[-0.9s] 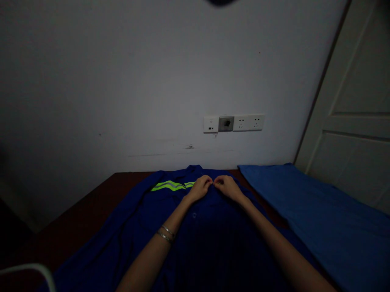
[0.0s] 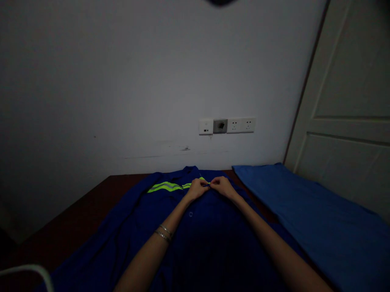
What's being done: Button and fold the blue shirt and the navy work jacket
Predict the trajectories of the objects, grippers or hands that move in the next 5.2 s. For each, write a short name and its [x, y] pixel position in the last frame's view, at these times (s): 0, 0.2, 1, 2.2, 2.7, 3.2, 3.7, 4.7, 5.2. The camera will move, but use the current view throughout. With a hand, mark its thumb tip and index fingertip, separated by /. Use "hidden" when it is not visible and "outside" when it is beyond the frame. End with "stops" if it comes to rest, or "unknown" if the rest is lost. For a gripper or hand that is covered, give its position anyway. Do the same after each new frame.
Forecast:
left hand: [209, 188]/[211, 187] [208, 188]/[212, 186] [209, 184]/[210, 185] [209, 187]/[208, 188] [208, 186]/[207, 191] [209, 187]/[210, 185] [208, 185]/[209, 183] [166, 171]/[172, 169] [60, 251]/[49, 262]
right hand: [212, 185]/[210, 187] [211, 186]/[209, 187] [212, 181]/[210, 183] [211, 182]/[210, 184] [210, 183]/[210, 185] [210, 184]/[210, 186] [210, 184]/[211, 186] [213, 178]/[210, 178] [206, 185]/[205, 184]

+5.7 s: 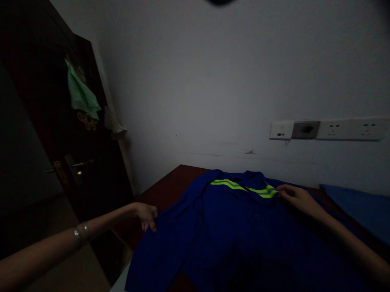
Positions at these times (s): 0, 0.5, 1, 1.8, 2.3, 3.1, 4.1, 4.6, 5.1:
navy work jacket with reflective stripes: [253, 232] [257, 231] [264, 230] [264, 228] [262, 225] stops
left hand: [155, 235]/[155, 232] [196, 162]/[194, 166] [223, 156]/[225, 160] [243, 174]/[242, 156] [236, 158]/[235, 154] [266, 171]/[269, 168] [263, 176]/[263, 177] [262, 174]/[253, 172] [264, 174]/[252, 172]
right hand: [279, 192]/[277, 192] [262, 190]/[257, 181] [253, 198]/[234, 193] [260, 176]/[253, 172] [270, 172]/[265, 175] [271, 171]/[263, 169] [271, 172]/[269, 176] [269, 174]/[265, 174] [270, 176]/[266, 173]

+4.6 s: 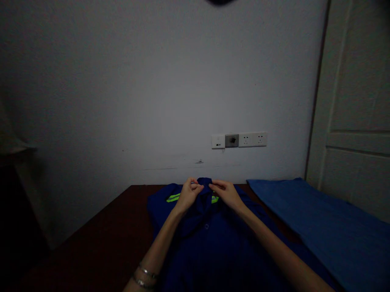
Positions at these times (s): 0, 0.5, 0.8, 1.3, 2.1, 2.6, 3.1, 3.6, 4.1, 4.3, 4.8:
left hand: [205, 186]/[198, 185] [205, 186]/[197, 185] [207, 187]/[199, 186] [205, 188]/[201, 189] [196, 197]/[210, 180] [202, 192]/[210, 187] [196, 197]/[203, 199] [205, 193]/[208, 195] [203, 190]/[205, 189] [203, 189]/[205, 188] [203, 187]/[207, 182]
right hand: [209, 185]/[207, 185] [210, 187]/[208, 184] [213, 182]/[209, 187] [209, 190]/[209, 188] [208, 199]/[204, 198] [210, 197]/[207, 195] [211, 194]/[207, 193] [208, 194]/[206, 191] [208, 188]/[206, 188] [208, 188]/[206, 187] [208, 187]/[208, 184]

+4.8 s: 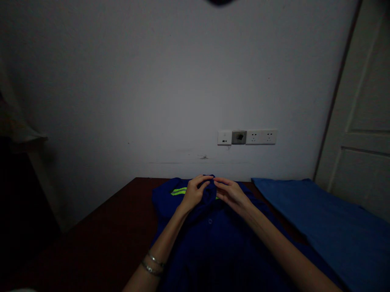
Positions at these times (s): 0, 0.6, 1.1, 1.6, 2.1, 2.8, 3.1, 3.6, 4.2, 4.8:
navy work jacket with reflective stripes: [211, 235] [211, 235] [211, 236] [211, 237] [212, 238] [211, 238] [212, 238] [212, 239] [213, 242] [213, 244]
left hand: [209, 182]/[213, 178] [212, 186]/[216, 184] [215, 188]/[216, 184] [211, 189]/[213, 188] [210, 192]/[214, 191] [213, 195]/[215, 190] [212, 194]/[213, 193] [212, 193]/[214, 193] [218, 197]/[219, 199] [219, 193]/[223, 195]
right hand: [214, 183]/[214, 180] [216, 183]/[216, 179] [216, 184]/[215, 180] [218, 187]/[216, 187] [217, 191]/[216, 193] [216, 192]/[216, 194] [217, 192]/[217, 194] [218, 192]/[218, 194] [222, 196]/[222, 197] [223, 192]/[222, 193]

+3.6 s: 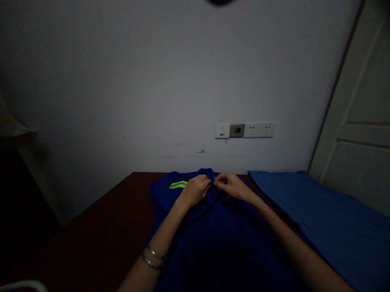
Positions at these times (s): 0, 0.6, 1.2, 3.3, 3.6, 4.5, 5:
navy work jacket with reflective stripes: [209, 230] [210, 233] [210, 234] hidden [213, 245] [213, 241] [215, 245]
left hand: [209, 185]/[211, 186] [215, 190]/[216, 191] [216, 185]/[220, 187] [188, 206]/[188, 209] [187, 282]/[181, 268] outside/[168, 279] [195, 250]/[195, 243]

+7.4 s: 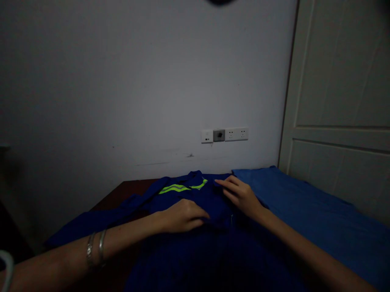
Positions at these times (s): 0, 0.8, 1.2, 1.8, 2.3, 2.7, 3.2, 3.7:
left hand: [204, 223]/[211, 223] [211, 201]/[207, 203] [212, 216]/[211, 215] [209, 213]/[211, 212] [205, 214]/[211, 215] [208, 205]/[211, 205] [211, 196]/[212, 196] [216, 194]/[214, 194]
right hand: [225, 190]/[215, 182] [223, 204]/[218, 204] [228, 204]/[213, 182] [220, 216]/[212, 206] [225, 200]/[229, 202] [219, 195]/[220, 194] [217, 196]/[213, 194] [218, 195]/[217, 195]

